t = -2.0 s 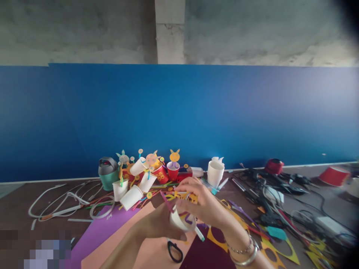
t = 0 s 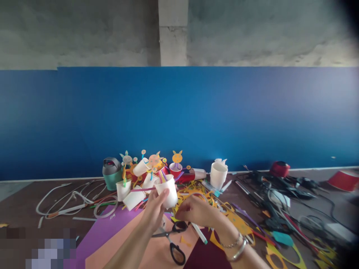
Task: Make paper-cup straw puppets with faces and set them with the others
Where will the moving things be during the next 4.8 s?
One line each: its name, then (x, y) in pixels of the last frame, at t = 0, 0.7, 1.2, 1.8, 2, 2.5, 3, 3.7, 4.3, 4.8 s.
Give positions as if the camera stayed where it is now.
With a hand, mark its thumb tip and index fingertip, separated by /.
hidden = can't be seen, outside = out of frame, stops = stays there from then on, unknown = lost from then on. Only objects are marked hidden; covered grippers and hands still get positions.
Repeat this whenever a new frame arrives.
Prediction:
white paper cup with pink, yellow and purple straws: (167, 192) (168, 194) (167, 193) (173, 200) (177, 205) (180, 205) (171, 202) (172, 213) (168, 208) (171, 219)
left hand: (168, 188)/(171, 185) (170, 189)/(171, 186) (171, 190)/(174, 187) (177, 201)/(179, 189) (183, 211)/(183, 192) (188, 221)/(187, 193) (171, 192)/(171, 184) (172, 193)/(176, 192) (166, 187)/(168, 191) (173, 192)/(176, 193)
right hand: (179, 218)/(181, 223) (172, 224)/(170, 228) (178, 196)/(176, 191) (189, 191)/(187, 191) (189, 191)/(185, 182) (185, 191)/(187, 197) (183, 191)/(181, 194) unknown

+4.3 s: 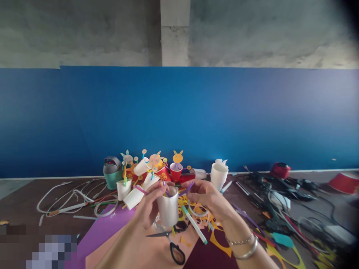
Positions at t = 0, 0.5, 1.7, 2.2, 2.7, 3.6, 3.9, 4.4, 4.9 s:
white paper cup with pink, yellow and purple straws: (168, 207) (171, 219) (178, 208) (168, 193) (167, 192) (172, 196) (172, 196) (173, 196) (179, 204)
left hand: (166, 186)/(169, 191) (174, 191)/(177, 193) (186, 211)/(186, 193) (172, 189)/(172, 185) (172, 189)/(174, 185) (181, 196)/(180, 189) (181, 196)/(180, 188) (182, 199)/(182, 191) (189, 219)/(189, 199)
right hand: (187, 194)/(183, 188) (179, 198)/(178, 193) (183, 194)/(180, 193) (174, 215)/(174, 221) (171, 220)/(172, 222) (193, 177)/(189, 177) (185, 188)/(182, 186) (187, 187)/(184, 181) (184, 196)/(182, 195)

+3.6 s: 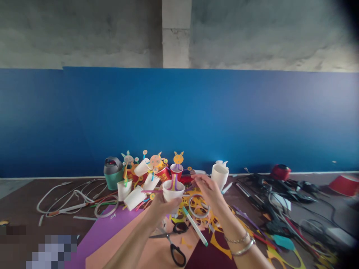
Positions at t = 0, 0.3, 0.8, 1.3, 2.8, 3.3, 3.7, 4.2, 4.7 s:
white paper cup with pink, yellow and purple straws: (173, 197) (173, 197) (174, 197) (180, 205) (180, 201) (181, 201) (181, 206) (181, 213) (170, 207)
left hand: (182, 197)/(181, 190) (183, 197)/(181, 189) (183, 200)/(183, 193) (191, 220)/(190, 200) (188, 204)/(187, 198) (189, 204)/(186, 196) unknown
right hand: (195, 178)/(190, 178) (186, 189)/(183, 187) (188, 188)/(185, 183) (185, 197)/(183, 196) unknown

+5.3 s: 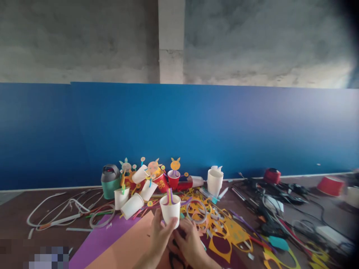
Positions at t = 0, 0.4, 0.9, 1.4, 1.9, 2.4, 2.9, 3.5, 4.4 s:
white paper cup with pink, yellow and purple straws: (171, 211) (171, 211) (166, 210) (178, 226) (177, 222) (176, 220) (171, 211) (169, 210) (167, 209)
left hand: (175, 216)/(170, 207) (174, 216)/(170, 207) (168, 211)/(160, 196) (180, 235)/(177, 208) (177, 230)/(171, 206) (175, 227)/(170, 203) (172, 218)/(161, 197) (172, 213)/(159, 193) (156, 199)/(157, 189)
right hand: (172, 229)/(170, 233) (174, 231)/(171, 233) (194, 211)/(190, 210) (175, 206)/(174, 207) (178, 205)/(176, 208) (174, 204)/(177, 209) (179, 192)/(173, 186) (181, 192)/(178, 194) (171, 229)/(167, 225)

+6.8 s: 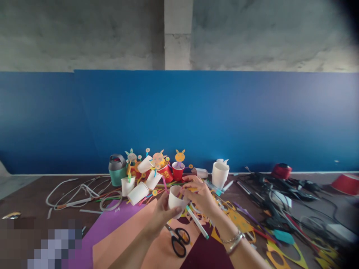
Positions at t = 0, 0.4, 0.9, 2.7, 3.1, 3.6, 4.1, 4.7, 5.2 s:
white paper cup with pink, yellow and purple straws: (177, 200) (179, 203) (179, 203) (160, 188) (176, 200) (177, 205) (179, 208) stops
black-handled scissors: (176, 235) (176, 235) (176, 235) (190, 220) (198, 194) (201, 195) (205, 199) (204, 201) (201, 198)
left hand: (181, 208)/(179, 191) (183, 210)/(181, 191) (185, 211)/(181, 191) (162, 189)/(161, 181) (181, 206)/(178, 190) (182, 213)/(182, 194) (183, 217)/(183, 197) stops
right hand: (181, 188)/(180, 190) (181, 194)/(181, 196) (181, 190)/(183, 194) (200, 227)/(190, 218) (199, 203)/(196, 194) (199, 206)/(196, 197) (203, 212)/(201, 201) (203, 211)/(202, 203) (199, 208)/(198, 201)

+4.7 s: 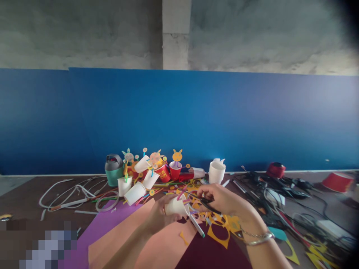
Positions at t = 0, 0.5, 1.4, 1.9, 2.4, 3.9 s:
white paper cup with pink, yellow and purple straws: (176, 207) (176, 207) (175, 203) (167, 194) (167, 196) (175, 204)
black-handled scissors: (200, 200) (197, 197) (198, 194) (187, 211) (188, 215) (188, 215)
left hand: (180, 216)/(179, 197) (180, 218)/(179, 198) (178, 210)/(176, 192) (168, 195)/(168, 185) (170, 198)/(170, 188) (164, 190)/(172, 187)
right hand: (199, 210)/(198, 201) (195, 207)/(195, 200) (198, 201)/(198, 196) (191, 212)/(191, 205) (186, 192)/(188, 201) (182, 184)/(184, 194)

